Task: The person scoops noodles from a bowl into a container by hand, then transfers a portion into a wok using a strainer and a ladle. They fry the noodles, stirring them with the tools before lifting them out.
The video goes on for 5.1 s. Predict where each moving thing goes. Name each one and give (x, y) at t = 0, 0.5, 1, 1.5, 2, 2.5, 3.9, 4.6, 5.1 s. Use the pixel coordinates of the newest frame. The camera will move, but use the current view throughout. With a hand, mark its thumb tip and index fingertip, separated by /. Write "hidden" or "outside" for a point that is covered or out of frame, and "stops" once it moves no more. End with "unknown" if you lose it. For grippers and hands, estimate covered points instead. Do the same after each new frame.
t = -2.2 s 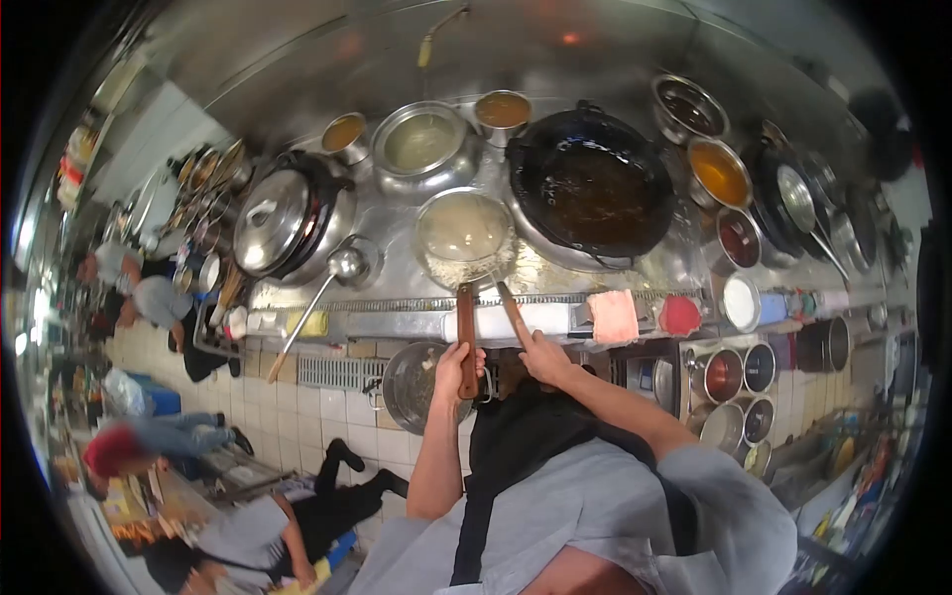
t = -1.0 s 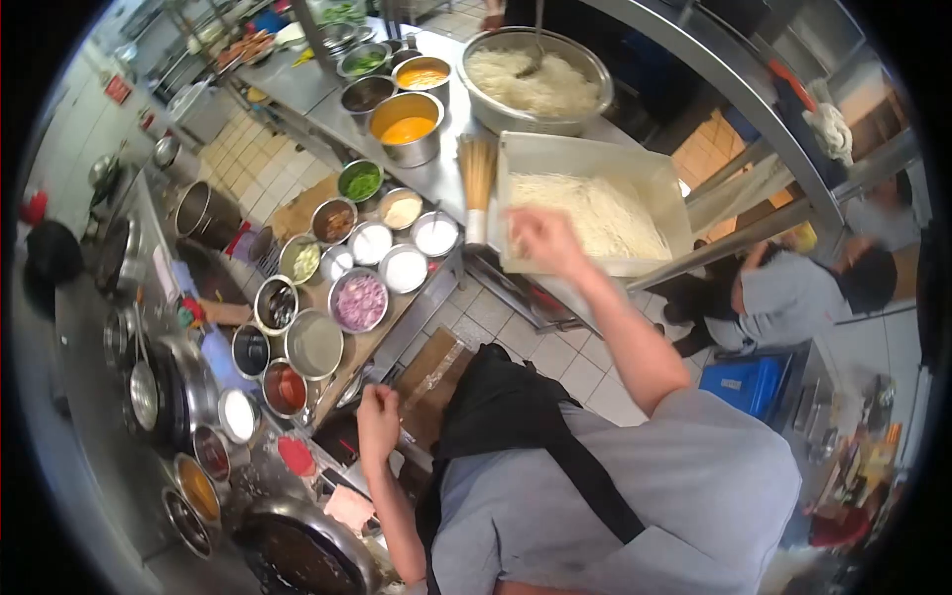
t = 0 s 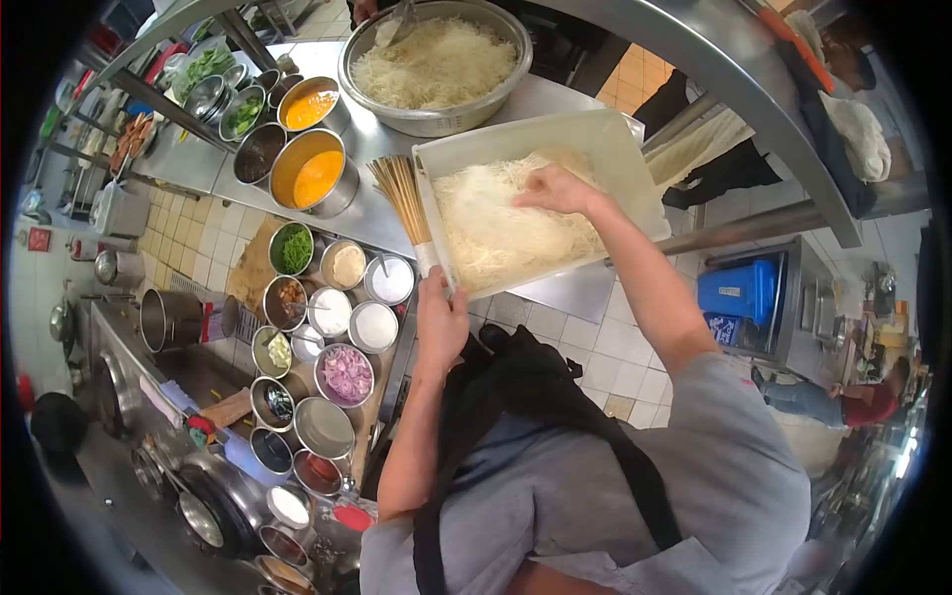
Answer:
bundle of thin rice noodles: (498, 205) (520, 206) (527, 188) (534, 204) (545, 203) (537, 216) (520, 231) (507, 234) (497, 245)
right hand: (520, 205)/(530, 191) (565, 193)/(578, 173) (564, 182)/(566, 161) (555, 185)/(563, 149) (573, 187)/(575, 158) (540, 172)/(541, 150) (527, 197)/(523, 161) (523, 235)/(516, 202) (521, 271)/(509, 226)

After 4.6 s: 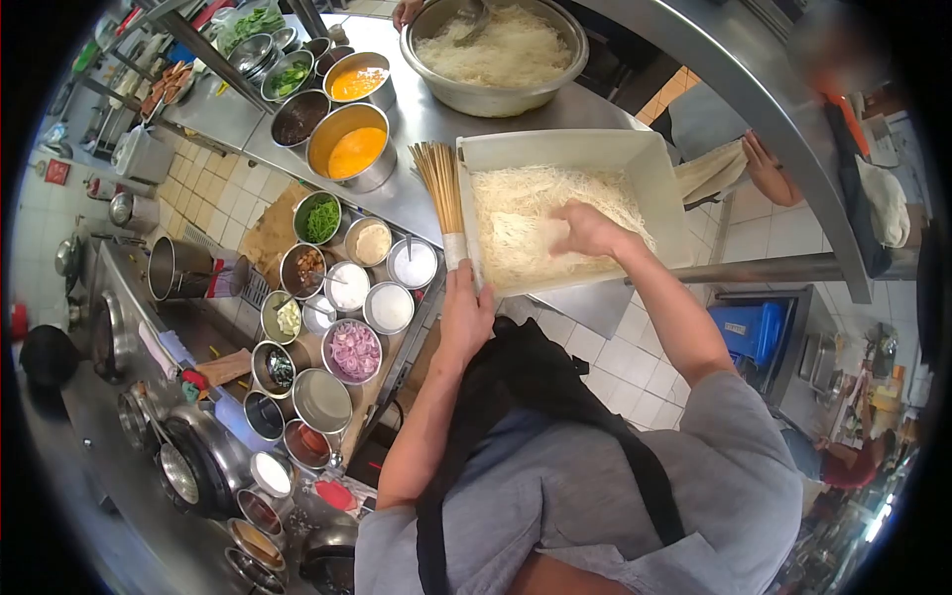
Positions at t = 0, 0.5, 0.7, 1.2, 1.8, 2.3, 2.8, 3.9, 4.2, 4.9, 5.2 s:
small fine-mesh skimmer with wooden handle: hidden hidden hidden hidden hidden outside outside outside (468, 592) outside outside
bundle of thin rice noodles: (538, 238) (526, 246) (525, 246) (515, 250) (557, 199) (585, 169) (611, 154) (365, 580) (365, 580) (365, 580) (368, 589)
clump of puffed white fried noodles: hidden hidden hidden hidden (479, 587) (479, 587) (479, 587) (479, 587) (478, 589) outside outside
left hand: (486, 286)/(468, 261) (486, 287)/(469, 263) (489, 291)/(470, 267) (495, 293)/(476, 273) (474, 365)/(455, 356) (481, 458)/(469, 449) (491, 489)/(482, 479) outside (519, 582)/(522, 570) outside outside
right hand: (555, 241)/(552, 208) (547, 276)/(541, 230) (547, 271)/(532, 226) (545, 274)/(535, 234) (558, 216)/(551, 197) (586, 172)/(575, 169) (608, 162)/(590, 158) outside (476, 548)/(474, 528) outside outside

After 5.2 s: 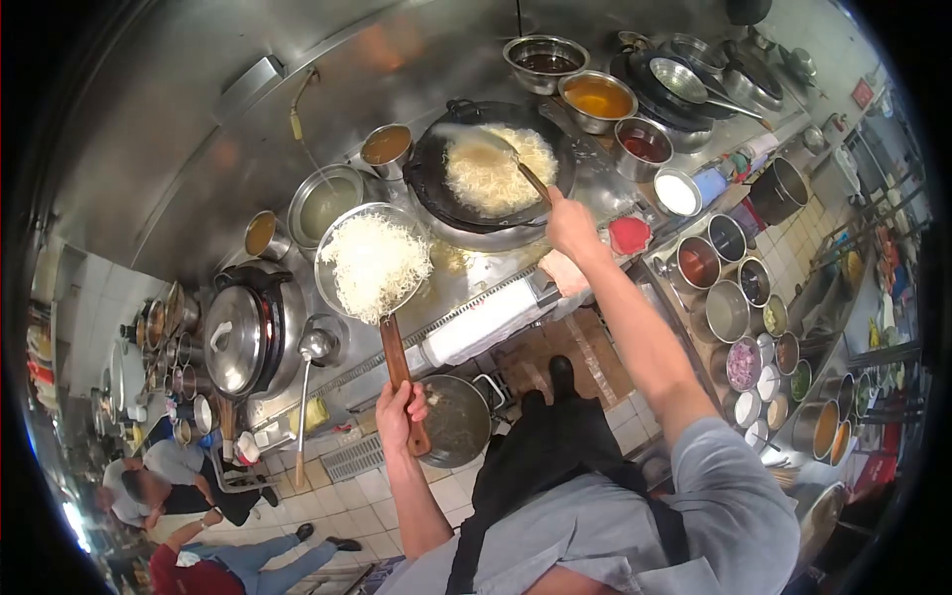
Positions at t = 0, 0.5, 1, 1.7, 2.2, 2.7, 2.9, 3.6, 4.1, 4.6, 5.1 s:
large mesh strainer with wooden handle: (379, 289) (398, 251) (650, 262) (828, 545) (832, 553) (840, 544) (839, 543) (833, 530) (858, 524) (845, 479) (566, 255)
small fine-mesh skimmer with wooden handle: (485, 143) (500, 169) stops
clump of puffed white fried noodles: (376, 263) (396, 221) (682, 254) (830, 552) (821, 562) (829, 551) (827, 549) (820, 544) (820, 544) (820, 544) hidden
left hand: (403, 383)/(407, 382) (405, 368)/(411, 369) (601, 399)/(608, 358) (814, 524)/(807, 526) (815, 536)/(811, 536) (833, 523)/(827, 521) (838, 516)/(834, 513) (812, 494)/(825, 499) (828, 522)/(832, 518) (790, 481)/(793, 480) (518, 452)/(520, 408)
right hand: (553, 217)/(551, 192) (510, 235)/(503, 246) (644, 448)/(640, 440) (674, 520)/(675, 511) (675, 527)/(671, 524) (670, 519)/(667, 517) (670, 521)/(667, 519) (662, 513)/(656, 512) (670, 514)/(668, 513) (652, 490)/(654, 479) (598, 353)/(595, 339)

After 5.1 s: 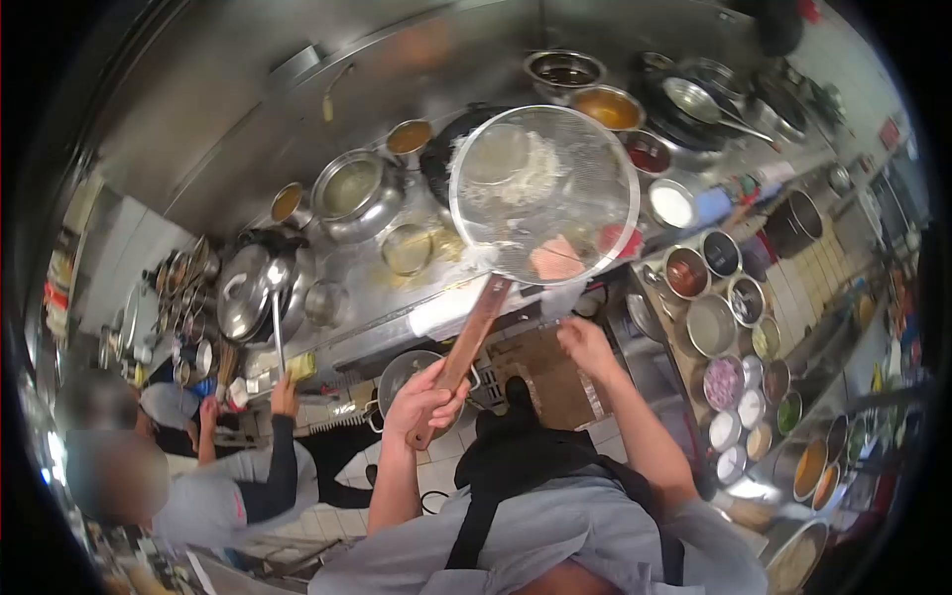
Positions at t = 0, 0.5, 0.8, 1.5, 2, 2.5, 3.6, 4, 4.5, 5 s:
large mesh strainer with wooden handle: (528, 231) (401, 242) (415, 255) (418, 231) (441, 115) (475, 125) (456, 123) (456, 115) (461, 102) (463, 97)
small fine-mesh skimmer with wooden handle: (501, 159) (465, 142) (477, 74) (542, 63) (550, 73) (532, 96) (497, 75) (502, 66) (505, 48) (506, 59)
bundle of thin rice noodles: (509, 170) (509, 170) (509, 170) (506, 149) (502, 143) (516, 137) (495, 138) stops
left hand: (449, 393)/(463, 359) (410, 326)/(414, 314) (433, 339)/(434, 327) (438, 315)/(439, 313) (444, 222)/(430, 197) (500, 224)/(482, 208) (441, 214)/(438, 202) (438, 203)/(426, 187) (442, 195)/(430, 180) (440, 195)/(427, 178)
right hand: (560, 335)/(562, 324) (509, 191)/(503, 199) (571, 144)/(570, 120) (607, 144)/(596, 125) (607, 160)/(608, 143) (567, 191)/(564, 186) (586, 124)/(566, 116) (567, 98)/(550, 99) (553, 78)/(546, 87) (551, 92)/(552, 97)

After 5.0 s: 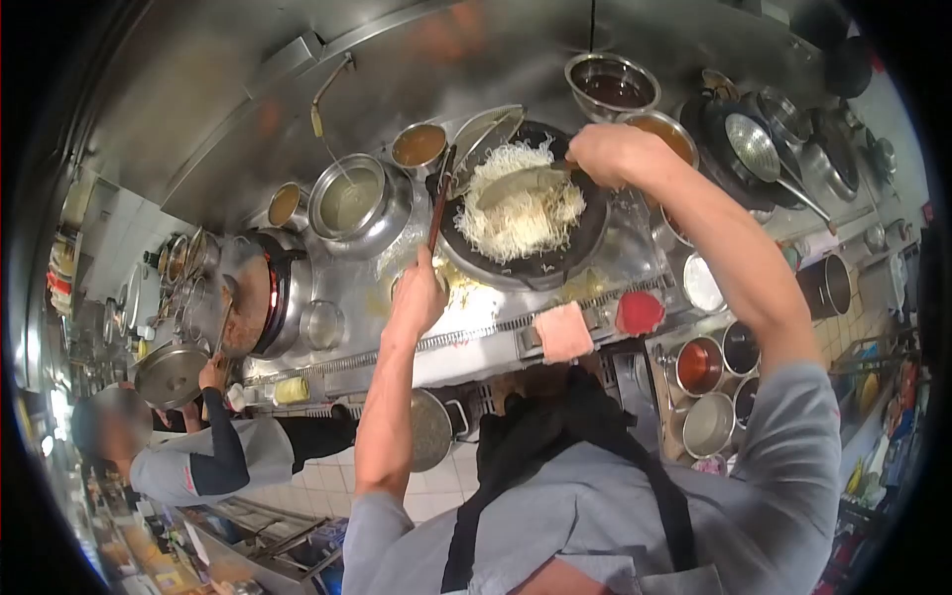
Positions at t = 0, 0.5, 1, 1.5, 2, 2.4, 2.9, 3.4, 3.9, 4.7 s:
large mesh strainer with wooden handle: (474, 146) (470, 157) (467, 168) (468, 166) (446, 165) (448, 164) (470, 153) (468, 192) (492, 215) (513, 231)
small fine-mesh skimmer with wooden handle: (530, 183) (590, 156) (545, 205) (542, 220) (525, 164) (533, 166) (538, 183) (566, 218) (518, 185) (530, 168)
bundle of thin rice noodles: (519, 202) (526, 208) (528, 221) (532, 214) (531, 216) (531, 216) (531, 216) (526, 214) (515, 208) (523, 215)
left hand: (432, 286)/(420, 255) (420, 293)/(413, 261) (433, 315)/(428, 287) (428, 305)/(426, 277) (431, 289)/(427, 267) (425, 290)/(418, 265) (422, 269)/(419, 242) (426, 304)/(426, 287) (500, 279)/(501, 284) (488, 290)/(497, 290)
right hand: (595, 171)/(595, 173) (687, 229)/(673, 193) (643, 299)/(627, 260) (655, 305)/(637, 265) (598, 291)/(604, 251) (596, 280)/(601, 244) (633, 269)/(624, 229) (564, 312)/(564, 291) (530, 296)/(543, 255) (614, 261)/(598, 218)

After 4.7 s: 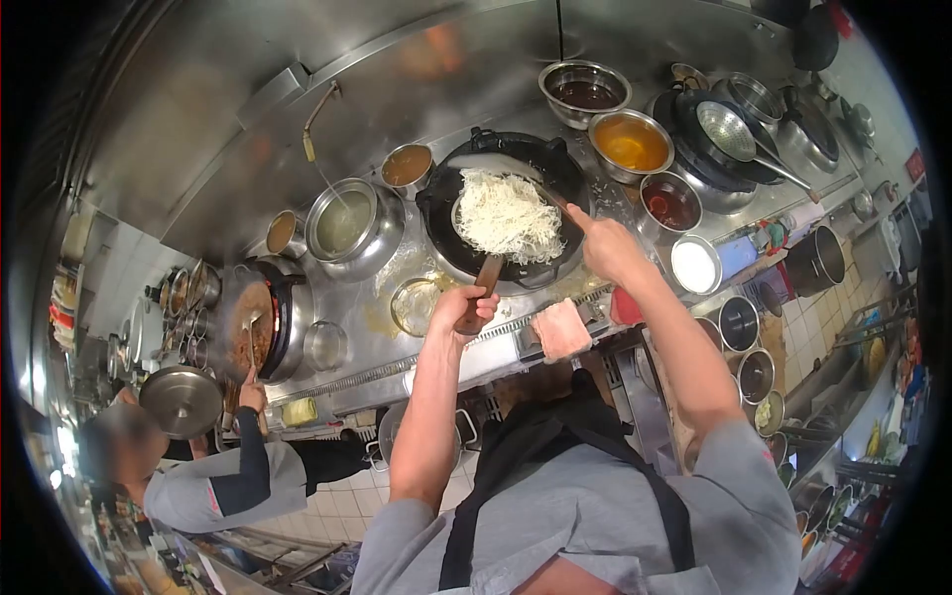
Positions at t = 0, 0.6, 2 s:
large mesh strainer with wooden handle: (500, 231) (496, 230) (453, 150)
small fine-mesh skimmer with wooden handle: (509, 170) (576, 181) (523, 202)
bundle of thin rice noodles: (507, 214) (505, 207) (462, 124)
left hand: (481, 288)/(490, 288) (480, 313)/(486, 303) (421, 223)/(436, 213)
right hand: (597, 247)/(577, 209) (624, 281)/(625, 242) (593, 263)/(585, 251)

